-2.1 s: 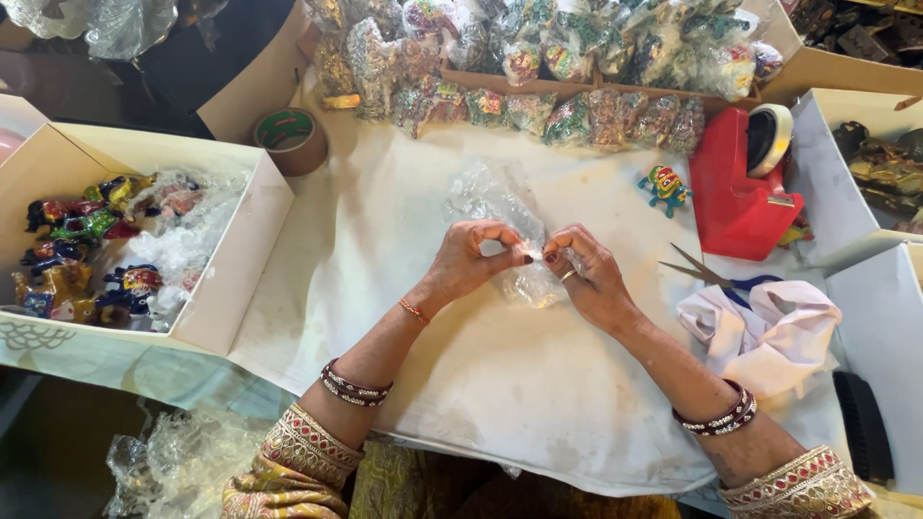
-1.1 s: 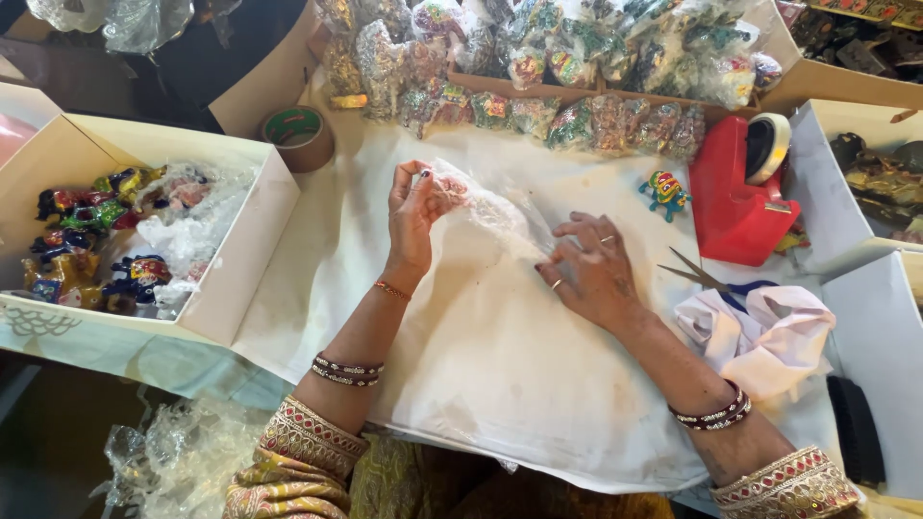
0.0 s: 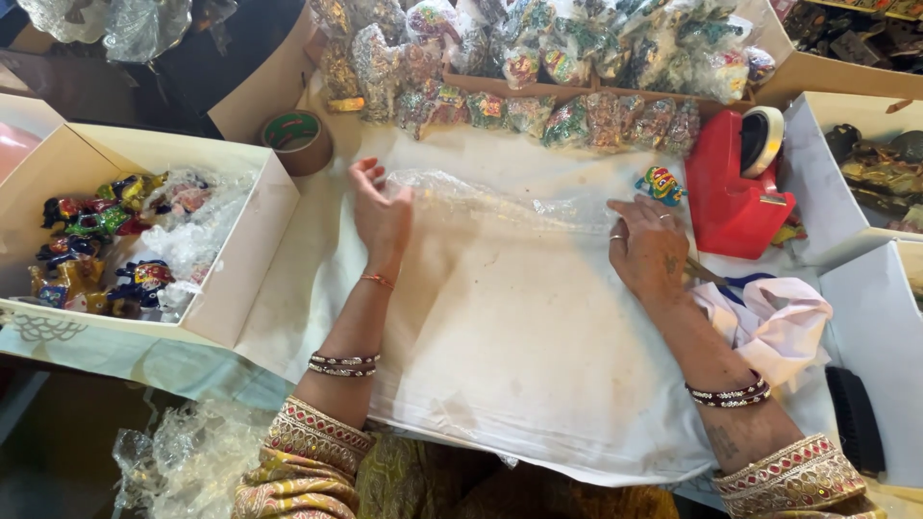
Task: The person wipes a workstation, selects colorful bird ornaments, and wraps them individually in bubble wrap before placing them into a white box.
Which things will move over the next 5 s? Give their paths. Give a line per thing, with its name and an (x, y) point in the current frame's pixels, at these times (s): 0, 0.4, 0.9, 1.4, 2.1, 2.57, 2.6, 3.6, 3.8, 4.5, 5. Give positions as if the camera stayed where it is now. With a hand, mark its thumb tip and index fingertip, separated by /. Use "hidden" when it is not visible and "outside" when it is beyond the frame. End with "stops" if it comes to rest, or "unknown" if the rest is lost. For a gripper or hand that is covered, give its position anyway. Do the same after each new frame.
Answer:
clear bubble wrap sheet: (505, 206) (528, 226) (529, 231) (541, 224) (517, 235) (517, 236) (516, 236) (593, 216) (595, 221) (580, 222) (597, 223)
left hand: (405, 187)/(373, 159) (471, 230)/(475, 220) (462, 224)/(467, 204) (451, 212)/(447, 201) (442, 211)/(431, 193) (427, 198)/(413, 178) (425, 198)/(410, 177) (511, 249)/(509, 246) (520, 255)/(514, 242) (515, 242)/(508, 243) (521, 247)/(515, 252)
right hand: (622, 228)/(613, 209) (583, 239)/(585, 219) (600, 238)/(604, 207) (655, 205)/(655, 200) (590, 226)/(591, 214) (554, 273)/(556, 227) (554, 274)/(556, 227) (536, 275)/(539, 240) (551, 259)/(551, 249) (550, 267)/(547, 248) (548, 256)/(552, 253)

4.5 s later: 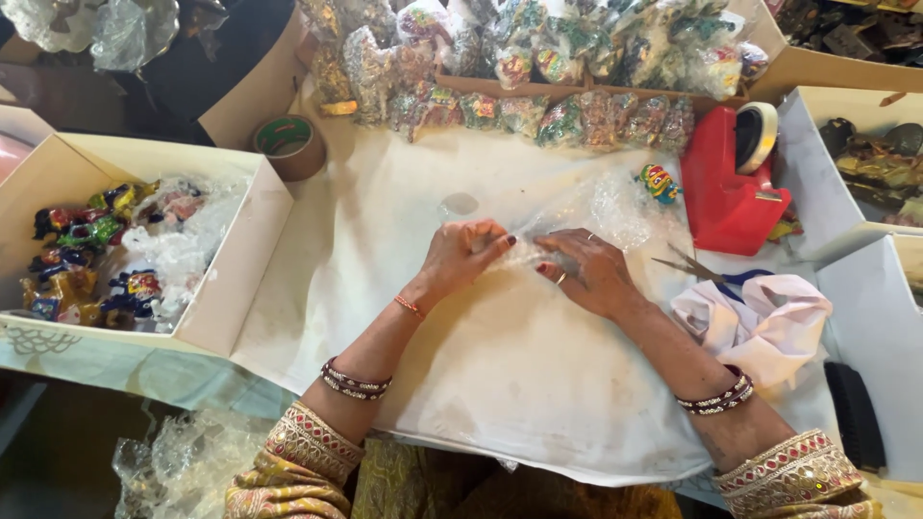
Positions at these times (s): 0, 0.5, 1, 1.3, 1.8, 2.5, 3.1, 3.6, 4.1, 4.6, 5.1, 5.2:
clear bubble wrap sheet: (577, 219) (594, 220) (578, 217) (570, 224) (562, 248) (558, 237) (567, 241) (575, 241) (565, 247) (568, 254) (550, 268) (540, 274)
green peacock ornament: hidden hidden hidden hidden outside outside outside outside outside (835, 245) (558, 245) (524, 247)
left hand: (512, 241)/(504, 243) (518, 247)/(512, 251) (506, 240)/(496, 253) (498, 240)/(499, 226) (501, 292)/(500, 300) (504, 282)/(515, 251) (500, 298)/(513, 255) (502, 297)/(517, 257) (503, 298)/(518, 259) (504, 304)/(520, 259) (508, 291)/(520, 239) (514, 279)/(518, 228)
right hand: (547, 265)/(544, 246) (545, 255)/(550, 251) (550, 250)/(550, 240) (546, 253)/(551, 245) (590, 230)/(591, 225) (580, 260)/(582, 236) outside outside outside outside (574, 208)/(560, 201) (540, 220)/(528, 214)

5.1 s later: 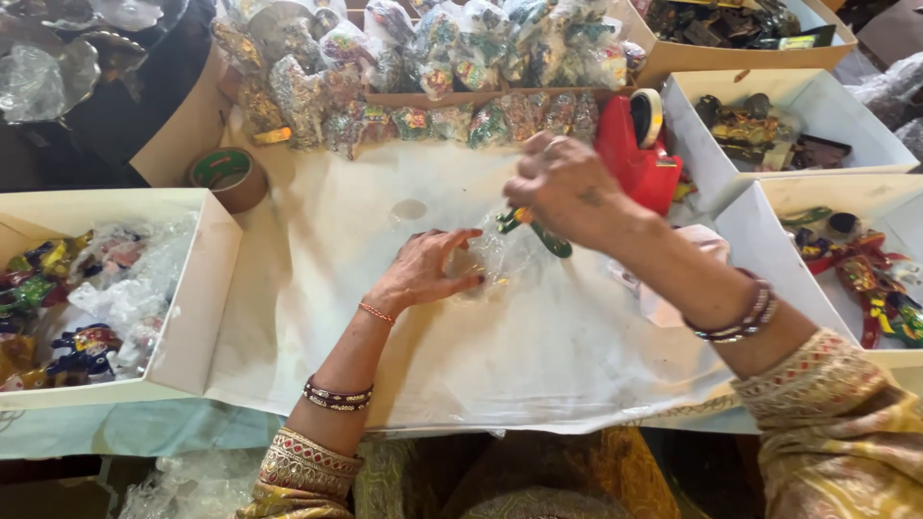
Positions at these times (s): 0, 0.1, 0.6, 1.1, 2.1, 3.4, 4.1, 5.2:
clear bubble wrap sheet: (512, 257) (505, 263) (536, 230) (530, 229) (549, 217) (468, 269) (389, 273) (489, 251)
green peacock ornament: (534, 223) (500, 232) (490, 244) (504, 242) (504, 247) (537, 189) (497, 227) (522, 209)
left hand: (478, 285)/(480, 235) (482, 272)/(477, 225) (486, 254)/(478, 240) (490, 247)/(480, 241) (494, 273)/(485, 232) (460, 275)/(464, 240) (507, 277)/(475, 248) (492, 261)/(490, 249)
right hand: (528, 197)/(515, 192) (499, 212)/(487, 208) (501, 247)/(495, 221) (540, 222)/(534, 214) (498, 279)/(492, 238) (527, 215)/(534, 198) (494, 251)/(497, 228) (528, 230)/(527, 210)

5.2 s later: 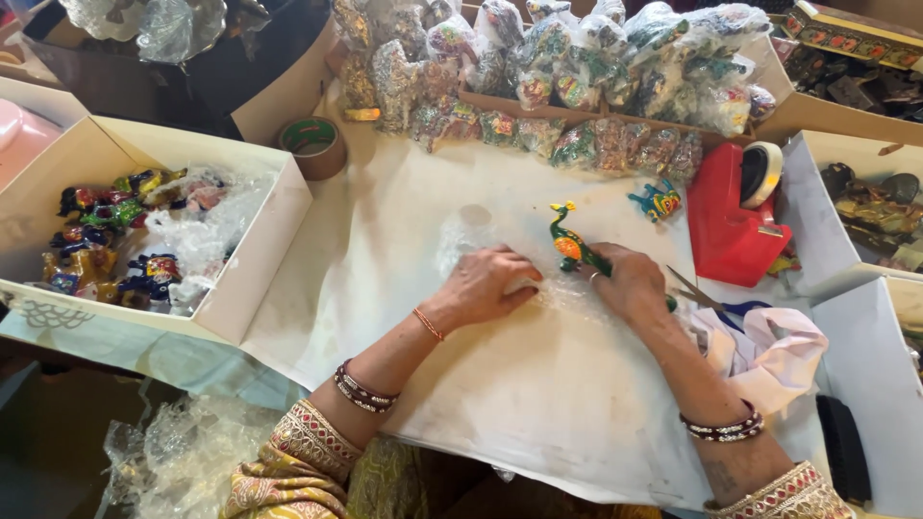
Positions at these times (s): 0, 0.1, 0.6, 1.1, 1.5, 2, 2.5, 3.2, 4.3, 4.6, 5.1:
clear bubble wrap sheet: (534, 281) (548, 285) (593, 289) (603, 292) (615, 295) (606, 288) (595, 289) (601, 288) (591, 294) (589, 291) (576, 287)
green peacock ornament: (577, 251) (592, 244) (550, 257) (530, 271) (528, 271) (528, 269) (527, 267) (528, 268) (531, 260) (516, 277) (514, 277)
left hand: (533, 294)/(534, 281) (523, 296)/(524, 285) (541, 330)/(549, 308) (527, 310)/(537, 313) (510, 238)/(516, 211) (492, 237)/(490, 207) (486, 272)/(485, 260) (505, 259)/(515, 233) (464, 304)/(461, 289) (467, 289)/(454, 279) (476, 266)/(464, 260)
right hand: (582, 269)/(586, 247) (591, 266)/(597, 244) (548, 269)/(559, 247) (539, 290)/(532, 261) (544, 281)/(542, 260) (541, 287)/(546, 268) (537, 289)/(542, 264) (544, 277)/(541, 264) (554, 280)/(550, 263) (539, 293)/(536, 279) (519, 305)/(533, 282)

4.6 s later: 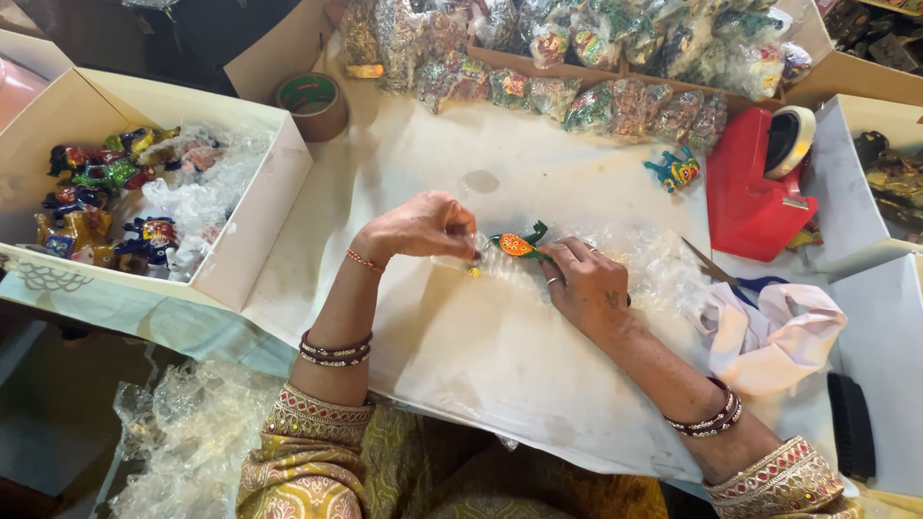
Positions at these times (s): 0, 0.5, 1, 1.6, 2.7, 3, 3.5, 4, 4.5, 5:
clear bubble wrap sheet: (598, 262) (585, 258) (566, 261) (574, 260) (574, 265) (573, 263) (574, 264) (568, 254) (561, 264) (588, 260)
green peacock ornament: (522, 247) (520, 247) (519, 249) (534, 255) (547, 255) (544, 252) (543, 252) (544, 248) (522, 252) (508, 261)
left hand: (471, 258)/(459, 248) (482, 235)/(470, 229) (497, 232)/(508, 220) (510, 288)/(515, 273) (531, 254)/(528, 250) (526, 247)/(525, 246) (529, 252)/(523, 249) (533, 253)/(528, 246) (527, 224)/(535, 199) (500, 244)/(493, 235)
right hand: (546, 264)/(543, 249) (524, 276)/(540, 252) (568, 237)/(567, 230) (568, 272)/(564, 258) (640, 305)/(630, 289) (664, 291)/(645, 289) (662, 275)/(649, 266) (632, 238)/(634, 230) (595, 231)/(595, 223) (562, 268)/(544, 250)

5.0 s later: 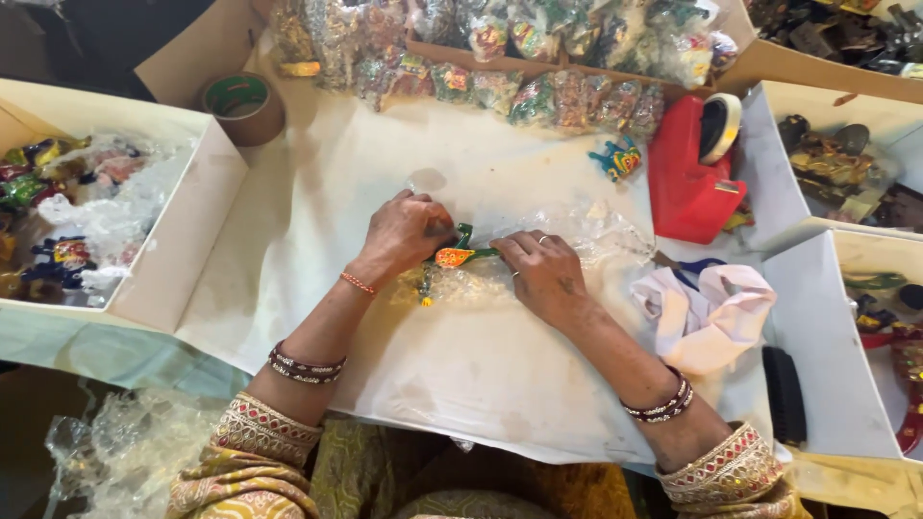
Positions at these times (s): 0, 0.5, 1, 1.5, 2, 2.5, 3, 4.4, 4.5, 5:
clear bubble wrap sheet: (541, 252) (522, 249) (517, 233) (523, 232) (521, 233) (524, 229) (523, 226) (521, 243) stops
green peacock ornament: (461, 257) (465, 257) (463, 254) (469, 253) (464, 253) (465, 247) (469, 244) (502, 222) (509, 217) (516, 208)
left hand: (453, 240)/(446, 231) (457, 237)/(453, 233) (457, 211)/(450, 207) (449, 270)/(446, 249) (450, 236)/(454, 226) (443, 205)/(439, 185) (426, 252)/(423, 241) (459, 245)/(465, 226) (458, 239)/(460, 224) (460, 221)/(461, 209)
right hand: (516, 262)/(497, 244) (520, 267)/(499, 247) (522, 266)/(499, 244) (524, 270)/(503, 245) (490, 270)/(494, 225) (516, 270)/(475, 238) (507, 254)/(502, 237) (541, 227)/(538, 215) (548, 224)/(545, 213) (552, 219)/(552, 207)

